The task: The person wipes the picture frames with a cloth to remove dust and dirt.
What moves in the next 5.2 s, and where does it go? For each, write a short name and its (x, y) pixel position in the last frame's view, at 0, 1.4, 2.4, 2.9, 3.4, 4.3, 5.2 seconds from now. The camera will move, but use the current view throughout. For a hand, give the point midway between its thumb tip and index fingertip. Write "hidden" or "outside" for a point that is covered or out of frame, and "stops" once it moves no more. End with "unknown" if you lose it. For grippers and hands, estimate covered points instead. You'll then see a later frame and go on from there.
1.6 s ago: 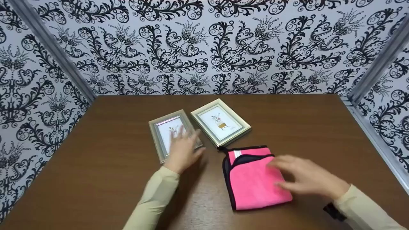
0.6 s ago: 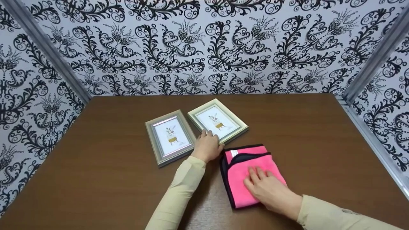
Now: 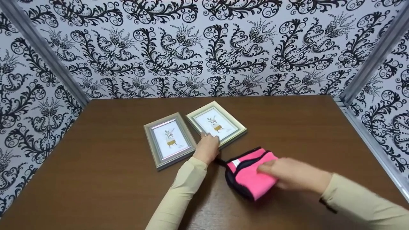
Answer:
pink cloth with black trim: (253, 173) (273, 106) (254, 132) (231, 133) (231, 134) (250, 130) (247, 130)
light gold picture frame: (216, 124) (243, 157) (251, 165) stops
left hand: (218, 150) (230, 181) (233, 190) stops
right hand: (267, 178) (281, 101) (256, 139) (232, 139) (237, 139) (248, 139) (253, 136)

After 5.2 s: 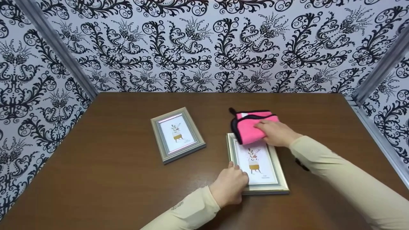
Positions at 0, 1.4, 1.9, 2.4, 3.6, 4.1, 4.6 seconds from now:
pink cloth with black trim: (254, 127) (242, 128) (261, 128) (233, 137) (246, 136) (241, 139) (260, 136)
right hand: (260, 133) (246, 134) (264, 138) (236, 145) (247, 148) (247, 149) (268, 141)

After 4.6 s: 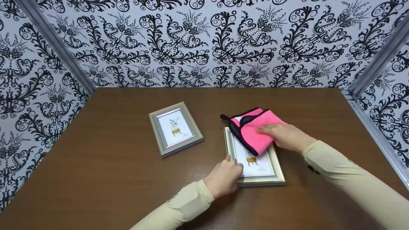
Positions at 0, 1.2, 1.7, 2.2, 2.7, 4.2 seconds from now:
pink cloth with black trim: (257, 130) (269, 161) (260, 132) (267, 155) (273, 165) (271, 123)
right hand: (266, 135) (283, 166) (271, 137) (280, 163) (283, 178) (271, 129)

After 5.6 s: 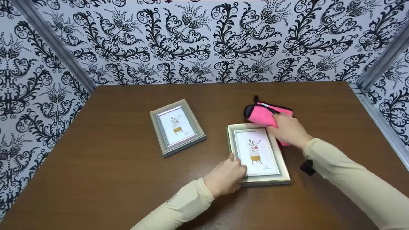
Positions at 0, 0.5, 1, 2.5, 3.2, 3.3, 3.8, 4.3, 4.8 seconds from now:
pink cloth with black trim: (270, 118) (261, 123) (233, 129) (236, 138) (267, 145) (267, 145) (266, 146) (254, 148) (248, 159)
left hand: (240, 179) (240, 179) (240, 180) (241, 181) (242, 182) (242, 182) (229, 131) (230, 126) (233, 128)
right hand: (272, 128) (255, 136) (236, 139) (248, 156) (269, 162) (269, 161) (268, 159) (259, 163) (256, 173)

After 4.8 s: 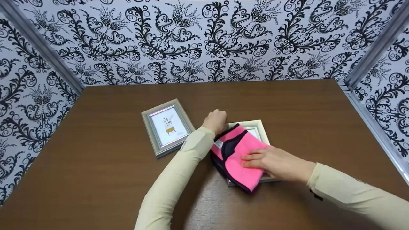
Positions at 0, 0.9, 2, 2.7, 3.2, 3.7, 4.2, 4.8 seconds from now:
pink cloth with black trim: (242, 157) (257, 147) (273, 153) (246, 167) (271, 160) (254, 169) (250, 183) (263, 183)
right hand: (250, 171) (259, 162) (275, 166) (259, 178) (281, 171) (262, 184) (258, 200) (273, 194)

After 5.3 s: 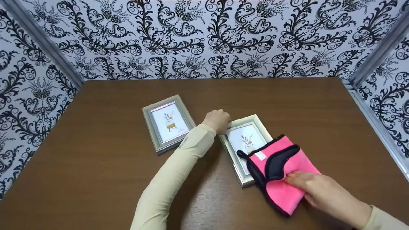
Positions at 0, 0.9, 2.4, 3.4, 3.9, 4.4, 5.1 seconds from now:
pink cloth with black trim: (283, 174) (248, 187) (244, 165) (239, 153) (243, 166) (249, 182) (236, 156)
right hand: (293, 186) (253, 203) (248, 173) (238, 165) (246, 175) (244, 203) (226, 171)

